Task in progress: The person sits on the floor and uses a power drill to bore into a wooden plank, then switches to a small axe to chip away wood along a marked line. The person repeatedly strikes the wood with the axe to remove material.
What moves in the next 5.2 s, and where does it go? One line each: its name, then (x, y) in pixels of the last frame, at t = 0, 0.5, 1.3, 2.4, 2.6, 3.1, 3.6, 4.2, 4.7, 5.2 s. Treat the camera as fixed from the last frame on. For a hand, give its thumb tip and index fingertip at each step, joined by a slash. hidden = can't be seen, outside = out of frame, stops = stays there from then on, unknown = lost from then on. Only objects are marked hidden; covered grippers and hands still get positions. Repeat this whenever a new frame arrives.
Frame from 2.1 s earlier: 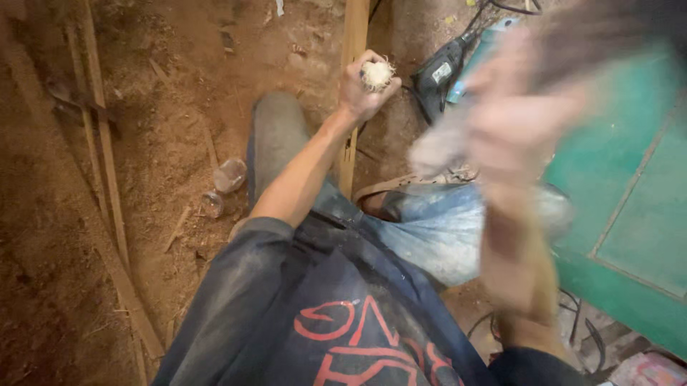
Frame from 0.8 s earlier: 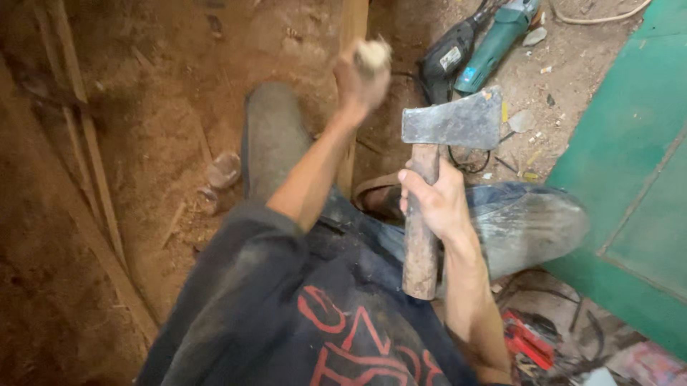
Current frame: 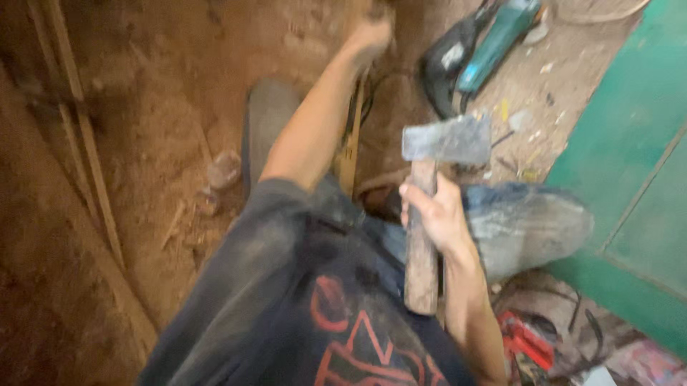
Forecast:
small axe with wooden handle: (424, 175) (435, 174) (530, 202) (459, 181) (459, 174) (466, 170) (403, 94) (418, 74) (405, 92) (431, 84)
chisel with frayed wooden handle: (376, 16) (384, 99) (380, 112) (375, 104) (376, 61) (377, 61) (366, 75) (377, 60) (373, 73) (379, 74)
left hand: (391, 38)/(391, 40) (412, 71)/(392, 70) (402, 105)/(383, 102) (407, 93)/(386, 89) (413, 62)/(388, 59) (413, 55)/(386, 51) (403, 59)/(385, 44) (409, 49)/(395, 39) (404, 72)/(395, 59) (399, 79)/(397, 62)
right hand: (405, 185)/(409, 185) (412, 185)/(415, 183) (474, 211)/(488, 201) (431, 188)/(434, 185) (433, 189)/(435, 189) (437, 183)/(442, 177) (397, 110)/(415, 96) (411, 99)/(421, 74) (409, 105)/(437, 79) (418, 112)/(436, 87)

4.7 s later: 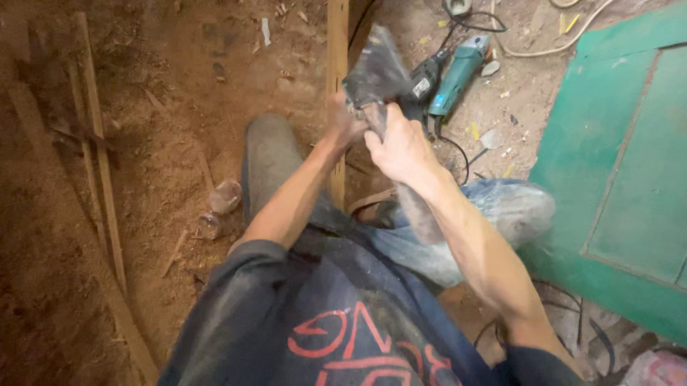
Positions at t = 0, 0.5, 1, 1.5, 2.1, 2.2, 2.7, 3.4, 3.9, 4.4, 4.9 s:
small axe with wooden handle: (377, 113) (397, 105) (388, 107) (402, 173) (396, 161) (410, 152) (486, 123) (583, 52) (483, 32) (422, 69) (395, 91)
chisel with frayed wooden handle: (352, 105) (357, 106) (348, 106) (364, 90) (350, 59) (353, 61) (367, 71) (369, 61) (368, 62) (362, 61) (349, 76)
left hand: (378, 102)/(369, 92) (375, 108)/(371, 95) (373, 117)/(358, 98) (363, 78)/(356, 67) (381, 56)/(360, 57) (383, 55)/(362, 58) (397, 72)/(377, 64) (382, 64)/(380, 58) (389, 69)/(375, 55) (388, 53)/(372, 44) (375, 75)/(365, 67)
right hand: (381, 122)/(401, 101) (388, 127)/(402, 107) (368, 120)/(388, 99) (387, 182)/(389, 182) (382, 172)/(386, 171) (392, 165)/(397, 163) (455, 141)/(461, 129) (529, 77)/(546, 55) (448, 65)/(470, 39) (417, 101)/(432, 82) (394, 115)/(412, 106)

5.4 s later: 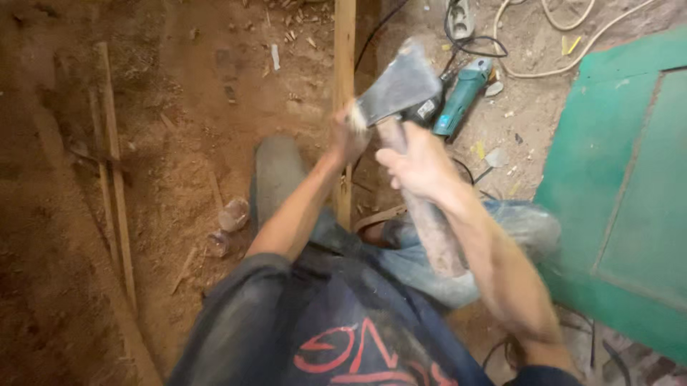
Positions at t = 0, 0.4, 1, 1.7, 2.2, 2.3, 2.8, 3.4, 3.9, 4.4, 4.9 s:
small axe with wooden handle: (393, 131) (455, 86) (379, 122) (404, 144) (398, 158) (400, 157) (451, 141) (648, 124) (554, 75) (459, 89) (416, 111)
chisel with frayed wooden handle: (355, 118) (361, 108) (355, 126) (347, 79) (351, 84) (355, 81) (368, 87) (373, 94) (371, 86) (369, 88) (360, 93)
left hand: (381, 104)/(374, 87) (381, 110)/(369, 103) (378, 115)/(371, 103) (364, 89)/(359, 86) (380, 91)/(368, 90) (383, 82)/(368, 81) (393, 81)/(376, 82) (393, 88)/(379, 89) (385, 85)/(375, 77) (379, 92)/(374, 86) (374, 95)/(369, 82)
right hand: (390, 150)/(403, 128) (411, 95)/(442, 68) (370, 133)/(383, 113) (389, 163)/(394, 159) (382, 171)/(386, 171) (384, 169)/(388, 169) (429, 161)/(434, 153) (562, 128)/(582, 105) (484, 98)/(505, 58) (434, 123)/(451, 102) (410, 136)/(421, 123)

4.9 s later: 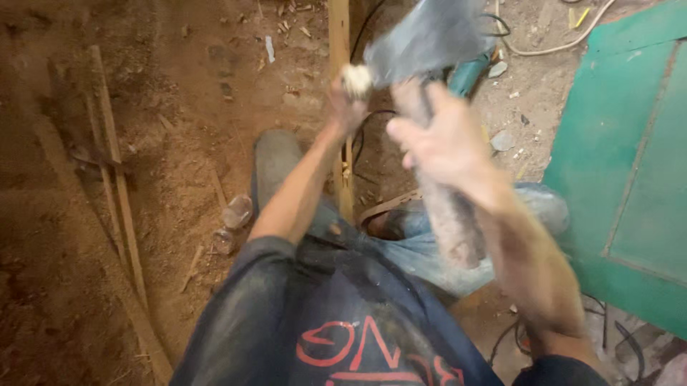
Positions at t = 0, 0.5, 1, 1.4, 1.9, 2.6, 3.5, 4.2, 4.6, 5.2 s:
small axe with wooden handle: (413, 96) (380, 107) (381, 118) (461, 72) (504, 58) (419, 186) (422, 195) (573, 187) (388, 194) (421, 194)
chisel with frayed wooden handle: (356, 80) (350, 100) (360, 120) (366, 84) (359, 83) (365, 113) (349, 131) (364, 132) (354, 127) (356, 102)
left hand: (371, 81)/(365, 68) (378, 84)/(363, 63) (387, 102)/(376, 94) (382, 87)/(373, 83) (376, 84)/(368, 76) (368, 86)/(363, 82) (372, 127)/(360, 129) (382, 129)/(370, 121) (361, 123)/(361, 125) (373, 96)/(359, 93)
right hand: (409, 123)/(420, 108) (382, 127)/(392, 108) (374, 137)/(380, 117) (425, 59)/(449, 16) (450, 32)/outside (401, 198)/(404, 189) (404, 210)/(408, 205) (449, 193)/(455, 190) (378, 210)/(391, 195) (402, 208)/(406, 204)

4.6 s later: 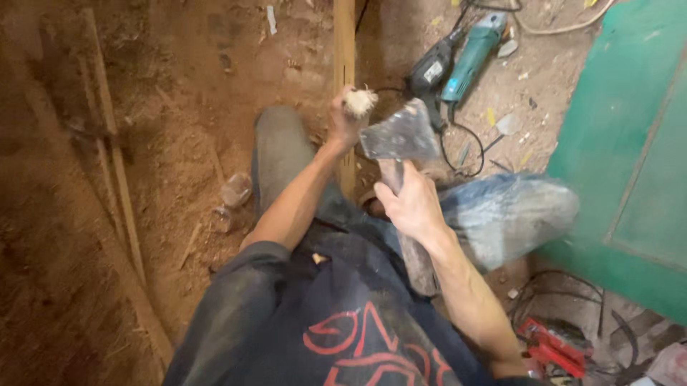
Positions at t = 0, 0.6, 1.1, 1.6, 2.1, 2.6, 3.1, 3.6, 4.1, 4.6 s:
small axe with wooden handle: (393, 172) (427, 171) (466, 36) (485, 38) (509, 40) (388, 83) (406, 146) (447, 179) (398, 178) (401, 175)
chisel with frayed wooden handle: (359, 103) (363, 75) (363, 63) (364, 68) (359, 67) (352, 80) (361, 192) (351, 116) (360, 137) (360, 139)
left hand: (366, 99)/(366, 102) (381, 68)/(365, 65) (376, 60)/(368, 53) (378, 69)/(369, 55) (375, 74)/(369, 65) (372, 64)/(362, 57) (371, 145)/(369, 155) (377, 109)/(362, 110) (384, 133)/(370, 123) (374, 141)/(363, 130)
right hand: (382, 187)/(396, 173) (407, 185)/(411, 181) (417, 57)/(432, 43) unknown

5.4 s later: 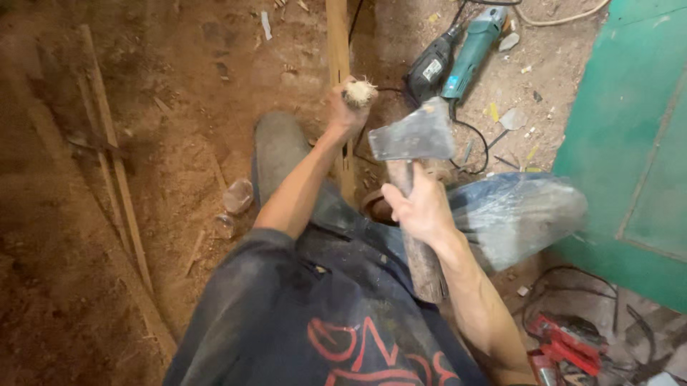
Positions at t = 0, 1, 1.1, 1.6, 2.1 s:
small axe with wooden handle: (401, 174) (420, 179) (421, 177) (493, 94) (612, 15)
chisel with frayed wooden handle: (359, 94) (355, 59) (356, 56) (374, 59) (371, 48)
left hand: (377, 95)/(366, 94) (381, 45)/(362, 49) (383, 45)/(364, 50) (391, 54)/(381, 51) (389, 45)/(376, 45)
right hand: (388, 190)/(400, 174) (401, 194)/(406, 191) (401, 192)/(406, 191) (432, 101)/(444, 99) (518, 11)/outside

